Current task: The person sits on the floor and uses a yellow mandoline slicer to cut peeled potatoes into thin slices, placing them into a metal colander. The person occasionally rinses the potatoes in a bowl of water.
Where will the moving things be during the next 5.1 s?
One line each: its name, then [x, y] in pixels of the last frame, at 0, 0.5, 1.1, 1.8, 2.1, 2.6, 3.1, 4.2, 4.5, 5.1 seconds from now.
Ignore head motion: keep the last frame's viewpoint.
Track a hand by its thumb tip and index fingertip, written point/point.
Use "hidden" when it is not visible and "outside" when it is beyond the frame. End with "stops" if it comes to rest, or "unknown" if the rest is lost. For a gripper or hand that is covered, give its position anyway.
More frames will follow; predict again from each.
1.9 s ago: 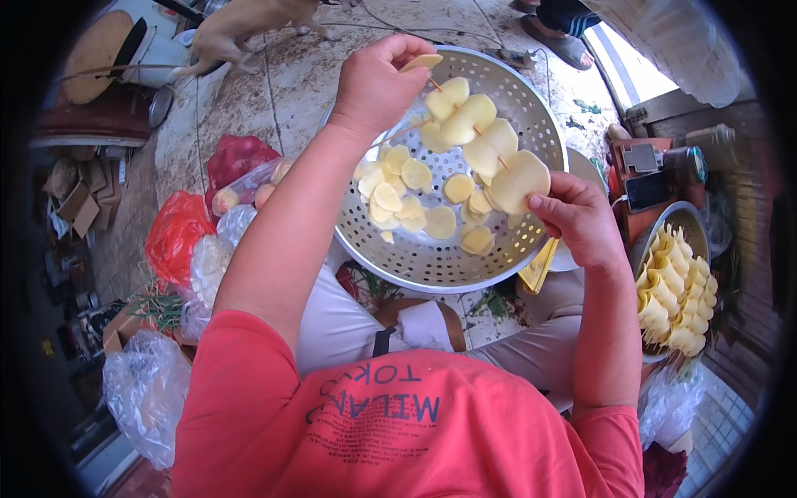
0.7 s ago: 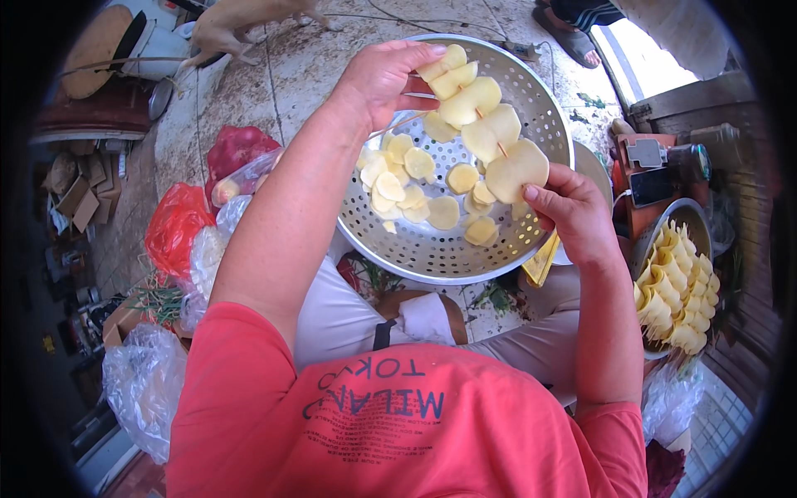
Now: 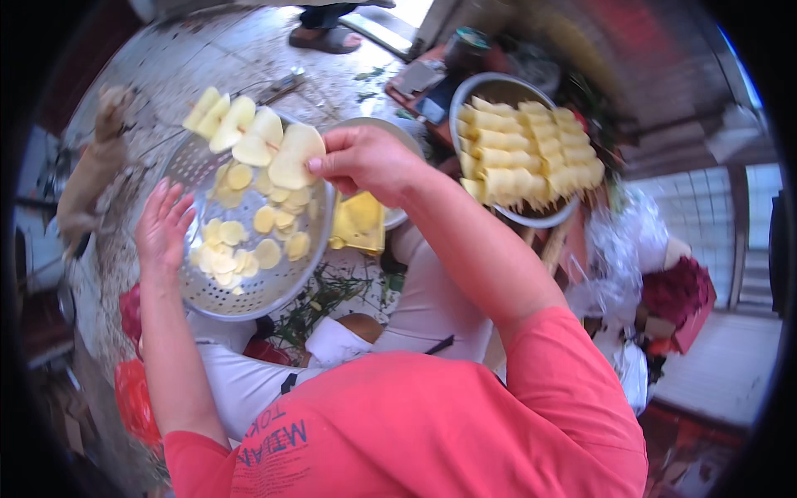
skewer of potato slices: [253, 133] [563, 141] [559, 149] stops
thin potato slice: [201, 108] [556, 100] hidden hidden hidden hidden hidden hidden hidden hidden
bare bamboo skewer: [185, 216] [185, 216] [185, 216] [185, 216] [192, 213] [191, 236] [192, 266] [279, 188] stops
yellow mandoline slicer: [359, 217] [359, 217] [359, 217] [359, 217] [359, 217] [359, 217] [359, 217] [359, 217] [368, 217] [369, 202]
left hand: [160, 187]/[169, 180] [191, 218]/[193, 208] [199, 226]/[195, 212] [216, 225]/[198, 216] [197, 223]/[199, 220] [220, 206]/[219, 205] [209, 288]/[206, 283] [267, 218]/[264, 215] [238, 220]/[239, 216] [232, 243]/[234, 237]
right hand: [306, 164]/[302, 170] [574, 170]/[573, 171] [587, 180]/[599, 173] [307, 204]/[298, 188] [305, 203]/[294, 194] [303, 210]/[292, 201] [300, 218]/[290, 206] [364, 158]/[368, 148] [370, 193]/[385, 197] [384, 197]/[380, 203]

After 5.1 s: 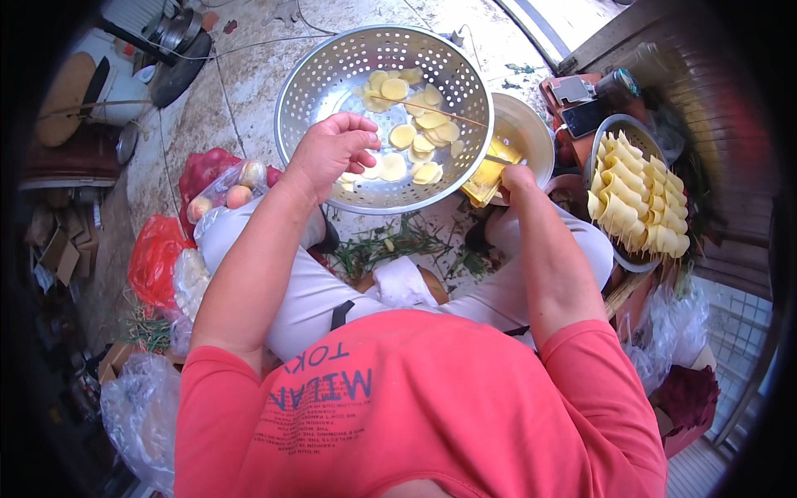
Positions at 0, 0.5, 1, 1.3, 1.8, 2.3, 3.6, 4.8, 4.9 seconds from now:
yellow mandoline slicer: [491, 172] [500, 172] [508, 177] [540, 171] [384, 208] [336, 167] [286, 171] [300, 159] [304, 154]
left hand: [374, 136]/[375, 133] [505, 189]/[495, 191] [499, 211]/[491, 220] [497, 254]/[492, 246] [354, 291]/[362, 247] [272, 206]/[291, 178] [185, 177]/[216, 145] [200, 163]/[226, 135] [206, 162]/[232, 132]
right hand: [501, 176]/[496, 179] [518, 173]/[514, 177] [518, 151]/[517, 150] [559, 157]/[571, 140] [414, 197]/[423, 169] [439, 207]/[433, 192] [466, 180]/[484, 170] [445, 177]/[451, 180] [459, 162]/[459, 170]

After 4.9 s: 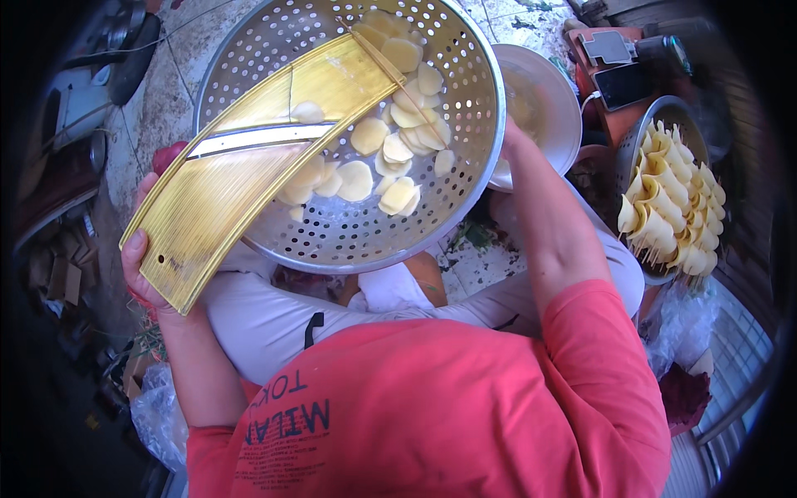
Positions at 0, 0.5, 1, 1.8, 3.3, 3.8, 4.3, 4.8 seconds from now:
yellow mandoline slicer: [254, 156] [255, 165] [235, 204] [230, 210] [229, 223] stops
peeled potato: hidden [557, 75] [358, 109] [302, 115] [354, 72] [320, 102] [252, 200] [337, 84]
left hand: [134, 235]/[154, 174] [161, 222]/[179, 167] [178, 226]/[187, 177] [181, 217]/[189, 175] [190, 233]/[194, 191] stops
right hand: [458, 120]/[459, 125] [548, 84]/[546, 77] [363, 107]/[365, 81] [304, 146]/[293, 81] [337, 99]/[355, 51] [305, 129]/[324, 73] [252, 227]/[239, 152] [308, 113]/[343, 64]

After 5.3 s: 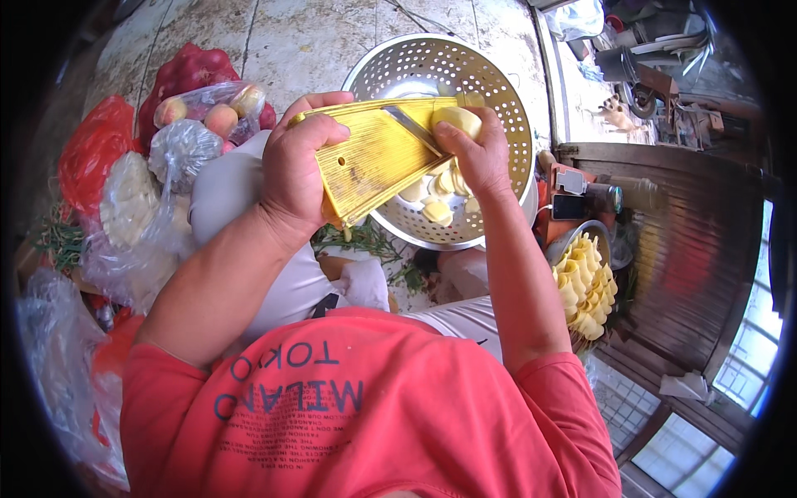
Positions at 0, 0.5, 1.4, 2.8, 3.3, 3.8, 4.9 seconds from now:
peeled potato: [456, 124] [410, 135] [428, 131] [458, 125] [454, 121] [445, 120] [419, 135]
right hand: [437, 127]/[462, 115] [399, 137]/[430, 110] [413, 136]/[444, 112] [436, 121]/[462, 116] [431, 114]/[458, 108] [423, 118]/[451, 109] [405, 141]/[429, 126]

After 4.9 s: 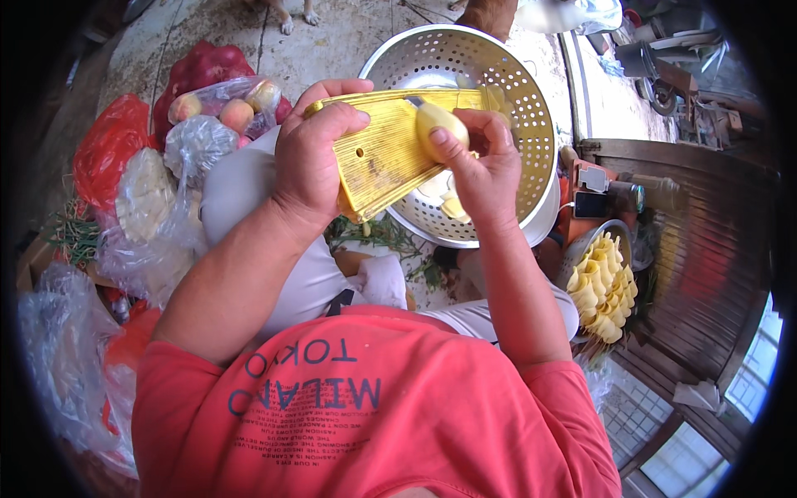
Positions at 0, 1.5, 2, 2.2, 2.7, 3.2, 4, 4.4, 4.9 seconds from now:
peeled potato: [441, 131] [436, 125] [465, 118] [427, 121] [404, 134] [469, 114] [416, 137] [420, 139] hidden
right hand: [427, 137]/[451, 122] [426, 132]/[449, 116] [450, 118]/[464, 112] [422, 129]/[443, 112] [402, 140]/[428, 116] [469, 101]/[476, 110] [428, 106]/[433, 89] [431, 104]/[432, 86] [424, 103]/[420, 83]

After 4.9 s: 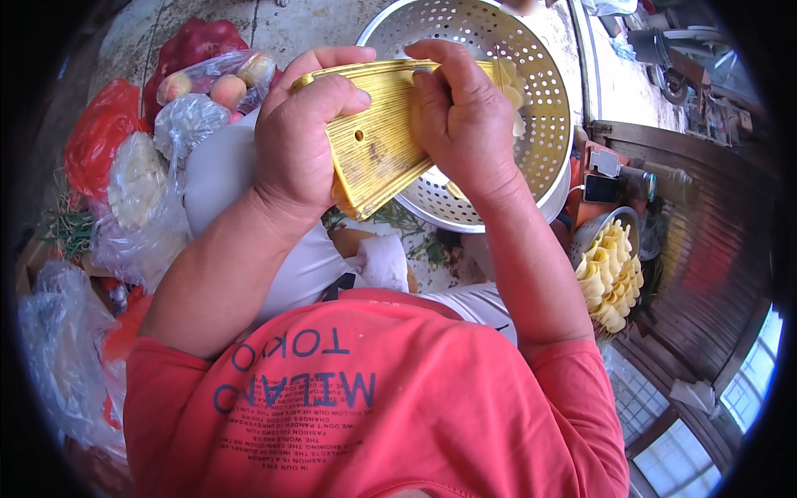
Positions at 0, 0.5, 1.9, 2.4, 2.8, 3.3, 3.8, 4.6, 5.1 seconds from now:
yellow mandoline slicer: [395, 123] [396, 125] [391, 100] [369, 65] [374, 68] [390, 96] [354, 80] [337, 87] [327, 91]
left hand: [350, 88]/[372, 59] [352, 87]/[375, 58] [312, 57]/[338, 32] [240, 39]/[276, 10] [243, 38]/[280, 7] [262, 54]/[305, 23] [212, 39]/[253, 14] [198, 32]/[244, 1] [190, 37]/[228, 5]
right hand: [433, 73]/[429, 51] [447, 66]/[449, 50] [509, 100]/[505, 95] [429, 110]/[465, 97] [445, 113]/[471, 91] [558, 171]/[555, 162] [519, 168]/[522, 170] [477, 176]/[486, 169] [486, 171]/[479, 171]

